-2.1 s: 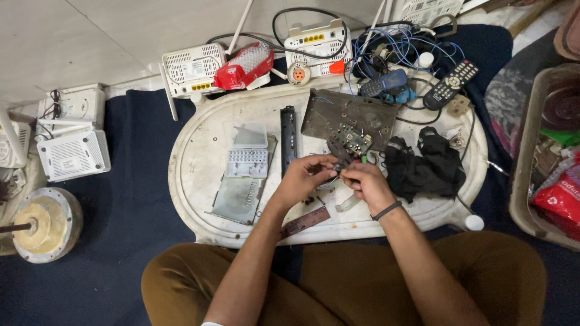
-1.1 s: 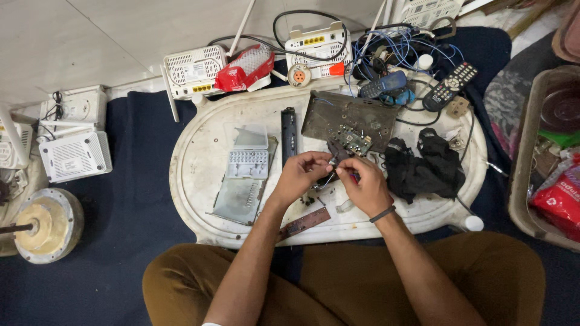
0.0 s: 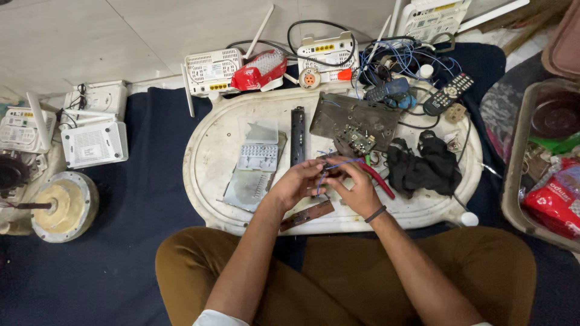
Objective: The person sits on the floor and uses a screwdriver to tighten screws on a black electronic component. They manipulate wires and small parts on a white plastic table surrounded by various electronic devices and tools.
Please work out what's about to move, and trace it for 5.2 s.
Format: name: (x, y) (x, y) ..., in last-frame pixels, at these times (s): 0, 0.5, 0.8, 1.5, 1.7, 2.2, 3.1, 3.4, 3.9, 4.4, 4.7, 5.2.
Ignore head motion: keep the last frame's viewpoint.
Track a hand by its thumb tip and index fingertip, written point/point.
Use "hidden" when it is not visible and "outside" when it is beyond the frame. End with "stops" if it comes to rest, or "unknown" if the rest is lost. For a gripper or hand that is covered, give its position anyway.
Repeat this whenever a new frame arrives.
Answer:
long black plastic panel: (297, 139) (297, 139) (297, 139) (301, 152) (303, 152) (304, 150) (303, 148) stops
blue wire with small connector: (330, 168) (336, 166) (345, 171) (346, 159) (345, 159) (337, 166) (321, 184) (326, 183) (326, 184) (325, 183) (324, 183) (328, 176)
left hand: (320, 166)/(325, 165) (321, 168)/(325, 171) (290, 159)/(291, 151) (298, 178)/(292, 153) (303, 180)/(298, 154) (306, 180)/(300, 154) (303, 191)/(308, 179) (309, 189)/(310, 180) (309, 188)/(308, 183) (310, 175)/(304, 180) stops
right hand: (328, 182)/(329, 162) (332, 179)/(330, 164) (335, 172)/(330, 165) (344, 163)/(332, 162) (343, 163)/(332, 162) (331, 174)/(325, 181) (316, 188)/(317, 177) (318, 187)/(321, 176) (319, 189)/(321, 178) stops

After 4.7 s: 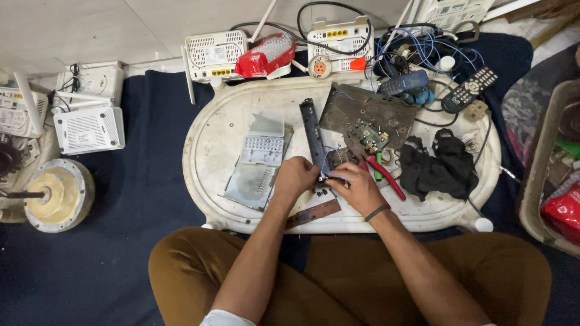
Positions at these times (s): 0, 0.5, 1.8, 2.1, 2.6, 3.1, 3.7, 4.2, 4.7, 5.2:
blue wire with small connector: (333, 177) (338, 170) (330, 181) (327, 174) (331, 179) (327, 172) (328, 171) (327, 152) (330, 152) (329, 158)
left hand: (316, 167)/(310, 173) (316, 165)/(311, 169) (316, 182)/(314, 173) (315, 180)/(312, 174) (313, 181)/(311, 177) (315, 181)/(303, 163) (315, 177)/(309, 162) (315, 171)/(309, 159) (320, 172)/(311, 158) (316, 176)/(317, 159)

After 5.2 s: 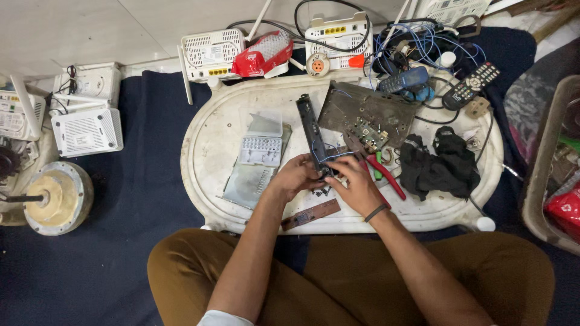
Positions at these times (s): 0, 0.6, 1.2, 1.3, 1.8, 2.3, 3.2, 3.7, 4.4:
long black plastic panel: (313, 136) (312, 134) (312, 134) (312, 134) (308, 125) (312, 122) (295, 120) (301, 122) (311, 129)
blue wire with small connector: (328, 158) (331, 164) (333, 165) (333, 165) (326, 170) (326, 169) (327, 161) (328, 162) (334, 166)
left hand: (316, 175)/(316, 158) (316, 173)/(315, 156) (316, 171)/(316, 155) (316, 171)/(317, 156) (316, 169)/(317, 150) (319, 169)/(320, 149) (309, 162)/(307, 144) (310, 163)/(311, 145) (313, 169)/(318, 153)
right hand: (326, 181)/(328, 165) (329, 178)/(332, 166) (327, 178)/(331, 165) (327, 178)/(331, 165) (329, 179)/(329, 163) (331, 175)/(331, 161) (337, 181)/(342, 177) (329, 185)/(329, 181) (340, 169)/(337, 162)

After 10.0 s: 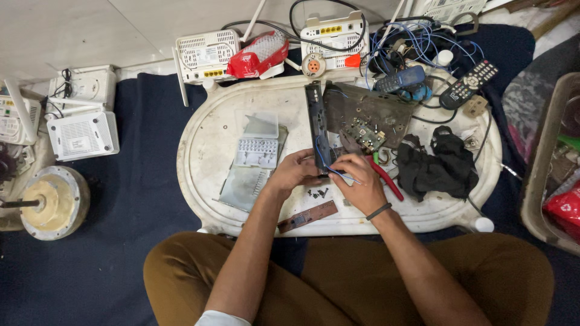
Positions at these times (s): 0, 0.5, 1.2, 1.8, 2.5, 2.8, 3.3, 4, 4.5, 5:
long black plastic panel: (318, 129) (317, 127) (319, 128) (314, 126) (300, 122) (301, 122) (301, 122) (318, 126) stops
blue wire with small connector: (332, 169) (331, 169) (331, 170) (334, 165) (330, 157) (330, 157) (330, 157) (331, 167) stops
left hand: (318, 171)/(320, 153) (317, 171)/(319, 151) (318, 171)/(321, 152) (312, 166)/(317, 148) (311, 160)/(309, 143) (311, 161)/(309, 143) (310, 160)/(308, 144) (316, 169)/(321, 150) stops
right hand: (331, 177)/(334, 168) (329, 178)/(335, 168) (332, 175)/(335, 168) (336, 170)/(334, 159) (338, 188)/(340, 184) (332, 187)/(335, 181) (331, 188)/(333, 180) (334, 175)/(333, 164) (333, 176)/(337, 169) (334, 176)/(337, 168)

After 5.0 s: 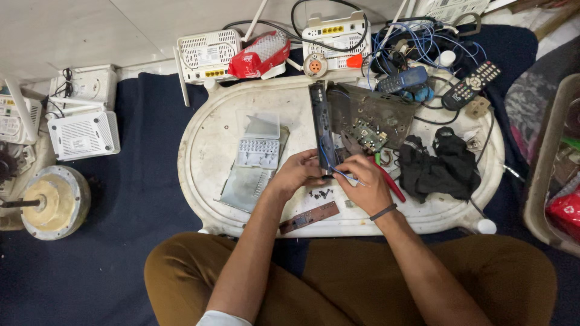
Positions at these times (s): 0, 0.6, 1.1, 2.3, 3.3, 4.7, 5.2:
long black plastic panel: (323, 129) (320, 129) (323, 129) (315, 130) (312, 123) (333, 126) (332, 124)
blue wire with small connector: (335, 170) (334, 169) (335, 172) (334, 165) (335, 157) stops
left hand: (321, 173)/(324, 153) (320, 173)/(323, 151) (321, 172)/(325, 153) (316, 169)/(319, 152) (316, 162)/(315, 143) (322, 168)/(327, 147) (324, 168)/(326, 146)

